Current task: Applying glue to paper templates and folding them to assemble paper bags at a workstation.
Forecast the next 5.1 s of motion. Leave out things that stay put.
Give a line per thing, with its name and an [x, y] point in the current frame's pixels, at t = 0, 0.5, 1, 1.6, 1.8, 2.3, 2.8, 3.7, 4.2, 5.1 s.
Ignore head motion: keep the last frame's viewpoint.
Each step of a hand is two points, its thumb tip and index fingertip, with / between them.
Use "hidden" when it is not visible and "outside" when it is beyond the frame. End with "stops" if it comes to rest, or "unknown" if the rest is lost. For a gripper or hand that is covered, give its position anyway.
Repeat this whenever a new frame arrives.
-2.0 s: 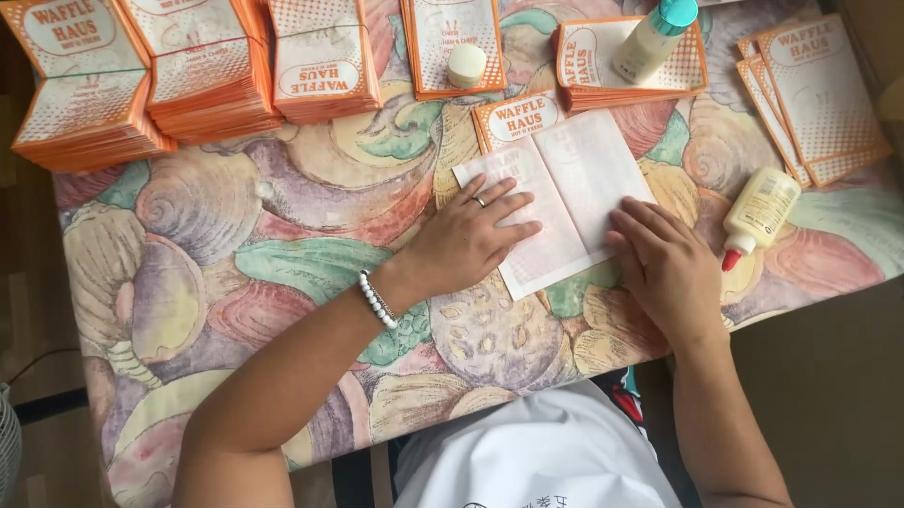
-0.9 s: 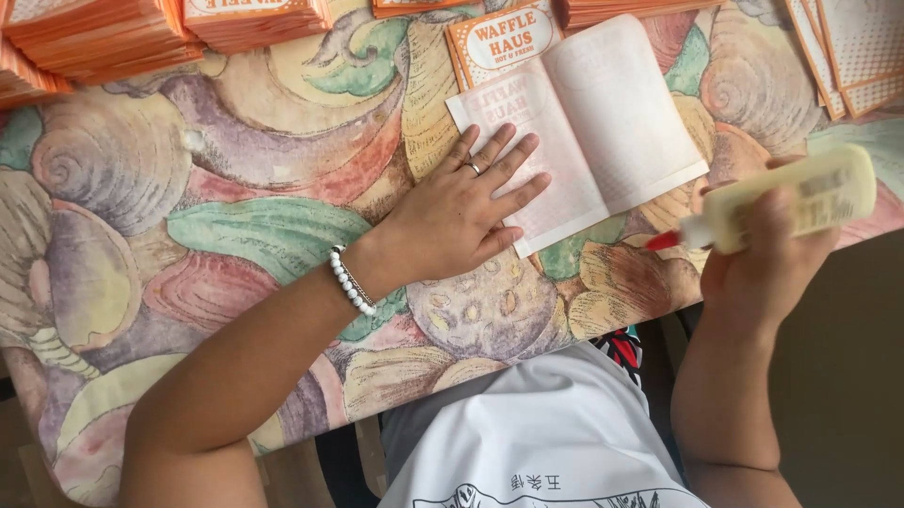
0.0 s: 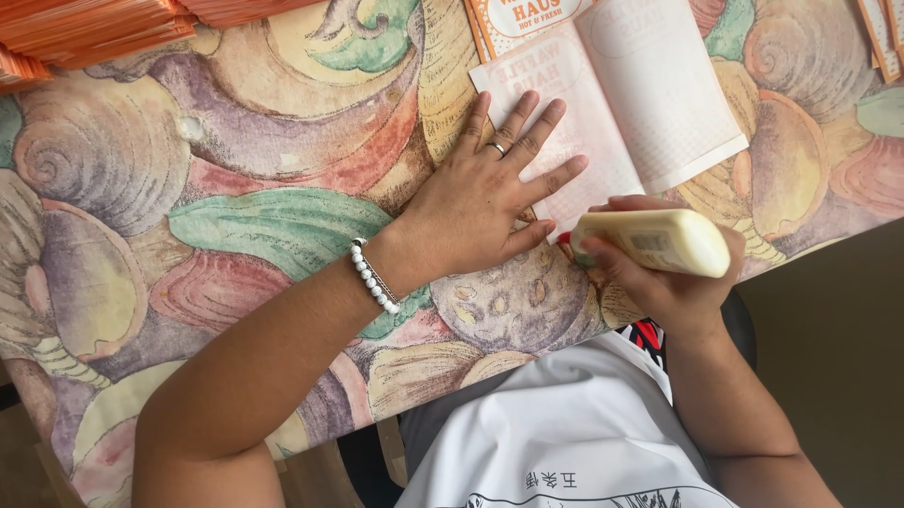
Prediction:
glue bottle with red nozzle: [650, 241] [689, 226] [691, 221] [752, 190] [679, 221] [694, 218] [754, 196] [762, 225] [685, 239] [690, 232]
Waffle Haus paper bag template: [609, 110] [613, 110] [612, 109] [614, 108] [613, 108] [614, 108] [619, 110] [594, 116] [585, 122] [577, 118]
left hand: [555, 228]/[585, 160] [557, 227]/[589, 161] [556, 226]/[588, 158] [556, 226]/[591, 157] [561, 226]/[588, 157] [560, 227]/[589, 158] [563, 226]/[590, 159] [565, 236]/[604, 201] [560, 245]/[597, 200] [551, 240]/[593, 196]
right hand: [588, 243]/[618, 214] [636, 202]/[664, 218] [638, 193]/[669, 212] [713, 157]/[731, 173] [629, 202]/[644, 200] [645, 194]/[667, 194] [711, 166]/[741, 176] [700, 209]/[737, 193] [627, 218]/[657, 213] [637, 207]/[665, 207]

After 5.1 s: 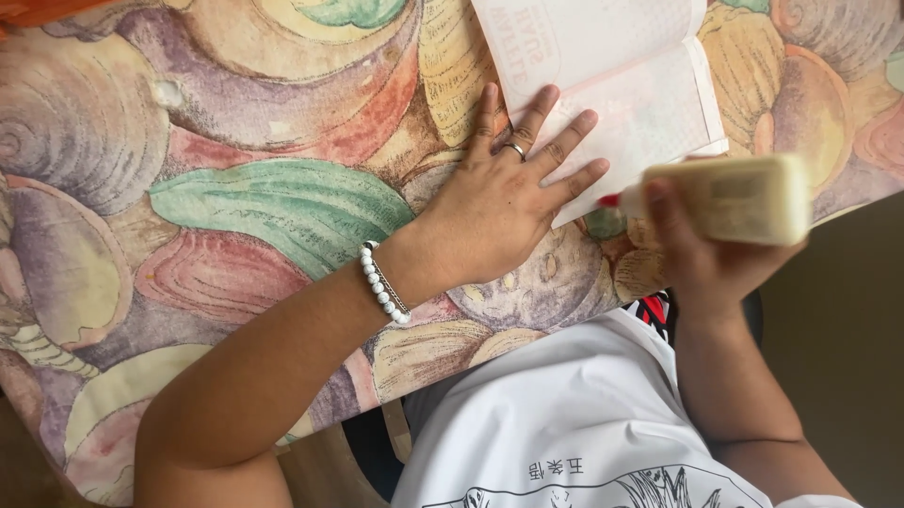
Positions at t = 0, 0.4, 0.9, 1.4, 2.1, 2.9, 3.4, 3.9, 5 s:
glue bottle with red nozzle: [718, 199] [723, 207] [763, 187] [824, 160] [847, 148] [886, 83] stops
Waffle Haus paper bag template: [593, 78] [597, 77] [596, 78] [598, 78] [599, 79] [603, 129] [589, 129] [602, 148] [586, 171]
left hand: [564, 212]/[608, 164] [561, 212]/[607, 163] [564, 212]/[611, 163] [563, 212]/[610, 165] [566, 211]/[611, 163] [570, 173]/[570, 164] [539, 162]/[528, 26] [538, 136]/[542, 38] [516, 96]/outside
right hand: [659, 174]/[688, 173] [658, 179]/[687, 185] [700, 164]/[726, 165] [757, 140]/[844, 138] [779, 119]/[821, 132] [824, 94]/outside unknown

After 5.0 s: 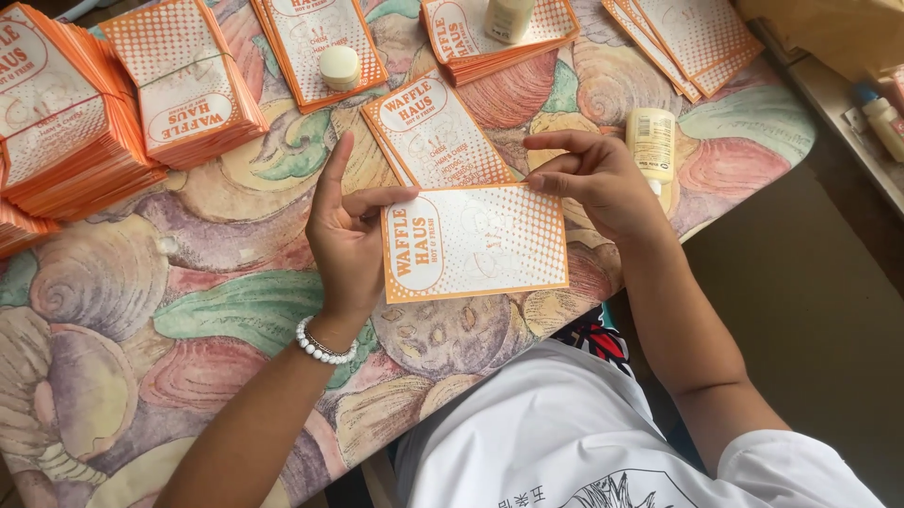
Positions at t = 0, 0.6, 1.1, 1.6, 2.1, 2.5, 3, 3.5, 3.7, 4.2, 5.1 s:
Waffle Haus paper bag template: [475, 241] [488, 249] [488, 165] [490, 222] [477, 225] [462, 227] [492, 259] [456, 235] [470, 252] [479, 236] [527, 254]
left hand: [405, 202]/[345, 136] [431, 216]/[441, 180] [404, 204]/[412, 199] [442, 221]/[426, 261] [409, 214]/[413, 200] [420, 217]/[421, 208] [447, 271]/[448, 254] [341, 249]/[313, 142] [398, 240]/[390, 231] [384, 235]/[385, 209] [411, 260]/[389, 215]
right hand: [534, 183]/[527, 140] [527, 207]/[524, 146] [523, 191]/[539, 120] [516, 245]/[553, 131] [505, 231]/[564, 118] [486, 207]/[522, 133] [534, 248]/[552, 251] [525, 259]/[560, 163] [550, 267]/[586, 163] [555, 218]/[598, 147] [562, 188]/[572, 168]

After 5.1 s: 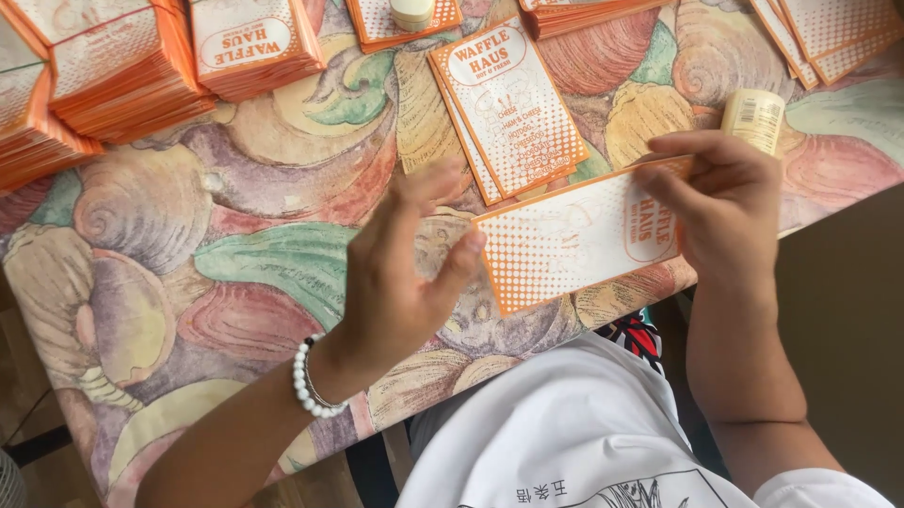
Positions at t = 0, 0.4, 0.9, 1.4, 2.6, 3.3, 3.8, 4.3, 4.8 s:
Waffle Haus paper bag template: [585, 237] [539, 241] [536, 240] [530, 238] [530, 245] [540, 242] [638, 231] [718, 142] [825, 22]
Waffle Haus paper bag template: [511, 107] [511, 107] [511, 107] [511, 107] [511, 107] [511, 107] [511, 107] [511, 107] [556, 78]
left hand: [476, 232]/[457, 178] [529, 321]/[521, 239] [481, 330]/[486, 255] [488, 337]/[490, 263] [484, 331]/[479, 244] [501, 325]/[486, 247] [545, 384]/[540, 319] [496, 238]/[494, 186] [525, 252]/[523, 194]
right hand: [640, 169]/[655, 147] [589, 185]/[590, 167] [584, 204]/[577, 191] [498, 251]/[495, 235] [579, 197]/[572, 192] [649, 192]/[652, 196] [671, 270]/[756, 211] unknown

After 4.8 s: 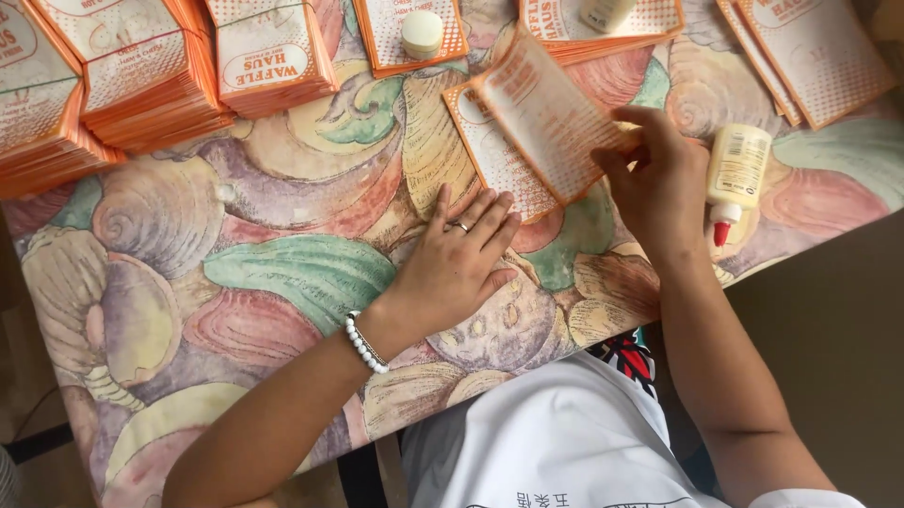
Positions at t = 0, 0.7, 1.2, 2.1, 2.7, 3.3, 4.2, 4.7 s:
glue bottle with red nozzle: [736, 174] [736, 174] [736, 174] [765, 197] [597, 263] [594, 269] [658, 230] [672, 224]
Waffle Haus paper bag template: [551, 116] [531, 163] [563, 156] [553, 166] [546, 168] [540, 166] stops
left hand: [520, 273]/[520, 218] [512, 256]/[525, 229] [519, 259]/[528, 223] [542, 246]/[579, 214] [532, 260]/[576, 214] stops
right hand: [599, 157]/[616, 113] [546, 237]/[550, 201] [748, 143]/[798, 128] [764, 188]/[767, 170] [566, 254]/[585, 242] [566, 259]/[601, 250] [628, 211]/[650, 222] [646, 206]/[678, 211]

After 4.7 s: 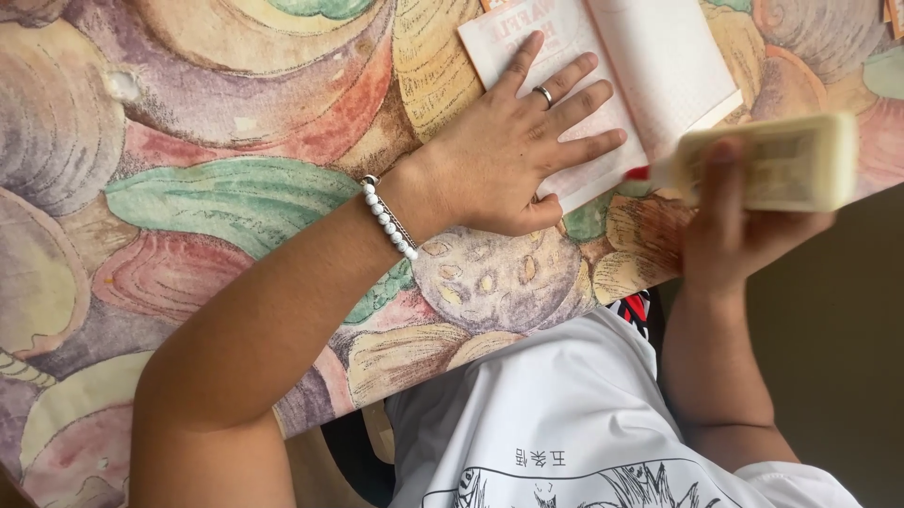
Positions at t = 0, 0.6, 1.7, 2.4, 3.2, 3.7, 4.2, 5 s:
glue bottle with red nozzle: [759, 165] [683, 202] [849, 180] [710, 222] [702, 221] [767, 188] [761, 188] [841, 150]
Waffle Haus paper bag template: [600, 71] [600, 72] [611, 81] stops
left hand: [565, 209]/[624, 136] [568, 206]/[625, 133] [602, 168]/[631, 136] [594, 214]/[630, 175] [586, 214]/[633, 169] stops
right hand: [729, 139]/[769, 149] [659, 174]/[678, 164] [826, 157]/[865, 156] [663, 201]/[705, 188] [664, 200]/[716, 182] [732, 167]/[818, 169] [726, 165]/[778, 156] [808, 127]/[894, 141]

